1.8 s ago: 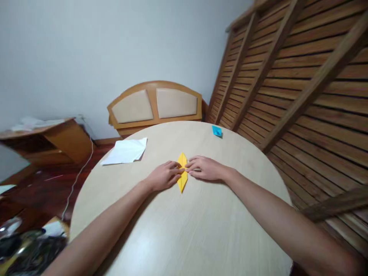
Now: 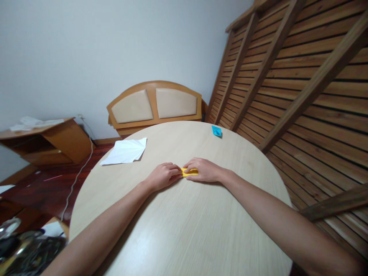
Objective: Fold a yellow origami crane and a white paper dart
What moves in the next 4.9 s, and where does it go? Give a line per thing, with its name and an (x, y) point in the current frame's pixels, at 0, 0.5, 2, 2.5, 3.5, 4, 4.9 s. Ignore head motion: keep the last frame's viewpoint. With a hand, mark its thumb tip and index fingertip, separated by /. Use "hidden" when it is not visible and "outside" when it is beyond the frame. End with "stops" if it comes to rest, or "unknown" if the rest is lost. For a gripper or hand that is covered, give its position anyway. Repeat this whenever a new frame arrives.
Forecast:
yellow origami paper: (185, 172) (185, 173) (184, 175) (184, 175) (174, 156) (177, 159) (179, 161)
left hand: (182, 176)/(183, 177) (181, 175)/(182, 176) (180, 173)/(181, 173) (179, 175)/(178, 176) (172, 157)/(170, 159) (177, 159)/(173, 159) (180, 164)/(177, 162)
right hand: (187, 179)/(184, 175) (187, 177)/(183, 175) (187, 173)/(184, 172) (187, 174)/(184, 173) (189, 154)/(195, 152) (181, 164)/(182, 164) (180, 170)/(180, 165)

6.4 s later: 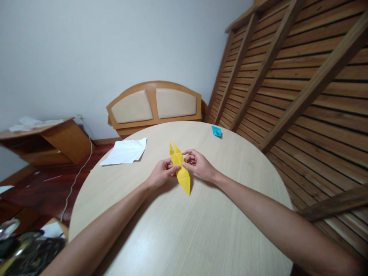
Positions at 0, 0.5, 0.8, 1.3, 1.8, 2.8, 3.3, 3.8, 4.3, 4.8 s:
yellow origami paper: (180, 168) (180, 172) (180, 176) (179, 178) (180, 179) (180, 174) (179, 169) (181, 165) stops
left hand: (183, 167)/(182, 166) (183, 168)/(181, 170) (185, 174)/(181, 176) (184, 177)/(180, 177) (184, 178)/(181, 178) (184, 172)/(181, 173) (182, 167)/(179, 167) (180, 163)/(176, 161) (176, 163)/(179, 161) (176, 167)/(179, 161)
right hand: (182, 165)/(182, 155) (180, 168)/(179, 166) (182, 163)/(183, 166) (186, 156)/(187, 159) (182, 163)/(183, 165) (180, 164)/(180, 167) (179, 169)/(177, 163) (182, 164)/(187, 157) (185, 163)/(182, 162) (186, 166)/(183, 163)

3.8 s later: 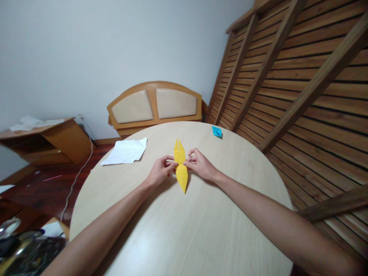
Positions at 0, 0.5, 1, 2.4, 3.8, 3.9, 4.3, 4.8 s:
right hand: (182, 164)/(188, 157) (185, 163)/(183, 162) (186, 166)/(183, 163) (183, 165)/(184, 164) (185, 166)/(182, 160) (184, 165)/(182, 160) (184, 164)/(182, 161) (182, 166)/(181, 165)

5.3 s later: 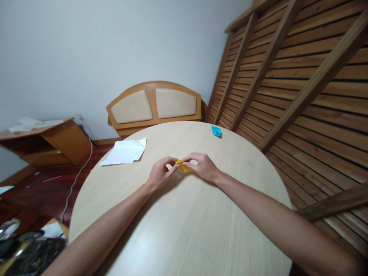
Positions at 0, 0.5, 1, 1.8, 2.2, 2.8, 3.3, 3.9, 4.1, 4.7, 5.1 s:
yellow origami paper: (183, 166) (183, 165) (183, 161) (181, 159) (180, 158) (179, 159) (179, 157) (177, 157) (177, 157) (179, 157) (180, 161)
left hand: (179, 165)/(180, 164) (177, 164)/(177, 165) (177, 165)/(176, 167) (180, 165)/(178, 168) (181, 165)/(177, 169) (181, 167)/(181, 167) (182, 167)/(180, 163) (181, 167)/(180, 165) (180, 167)/(180, 164) (178, 163)/(173, 157) (181, 165)/(176, 167)
right hand: (183, 164)/(181, 164) (184, 161)/(182, 159) (188, 155)/(187, 146) (183, 163)/(181, 162) (183, 161)/(184, 154) (183, 162)/(181, 162) (184, 165)/(181, 165) (180, 170)/(180, 164) (181, 169)/(180, 164) (182, 167)/(184, 157) (181, 168)/(182, 166)

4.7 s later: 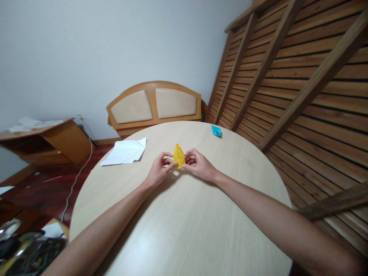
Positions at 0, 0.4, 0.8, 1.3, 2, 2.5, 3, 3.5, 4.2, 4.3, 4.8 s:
left hand: (178, 163)/(173, 157) (181, 165)/(176, 166) (181, 165)/(176, 165) (180, 165)/(173, 160) (179, 164)/(176, 164) (177, 163)/(178, 163) (178, 163)/(179, 164) (179, 164)/(174, 159) (179, 164)/(180, 161) stops
right hand: (182, 166)/(184, 157) (182, 167)/(182, 165) (182, 166)/(183, 164) (183, 165)/(184, 158) (185, 162)/(183, 162) (186, 162)/(183, 162) (187, 163)/(182, 164) (184, 164)/(185, 156) (184, 165)/(183, 161) stops

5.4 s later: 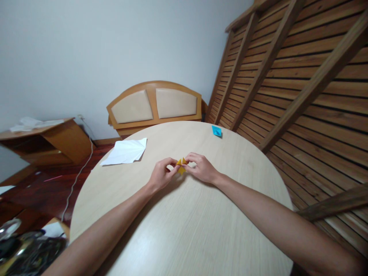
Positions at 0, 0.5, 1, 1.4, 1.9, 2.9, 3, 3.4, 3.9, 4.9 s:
yellow origami paper: (182, 166) (182, 167) (183, 172) (183, 174) (183, 173) (182, 171) (182, 171) (182, 172) (183, 173) (184, 175)
right hand: (182, 166)/(182, 167) (183, 165)/(181, 165) (188, 159)/(184, 158) (190, 165)/(187, 161) (190, 165)/(187, 162) (187, 163)/(188, 162) (187, 163)/(187, 161) (185, 161)/(185, 162) (183, 164)/(183, 164) (183, 166)/(183, 165)

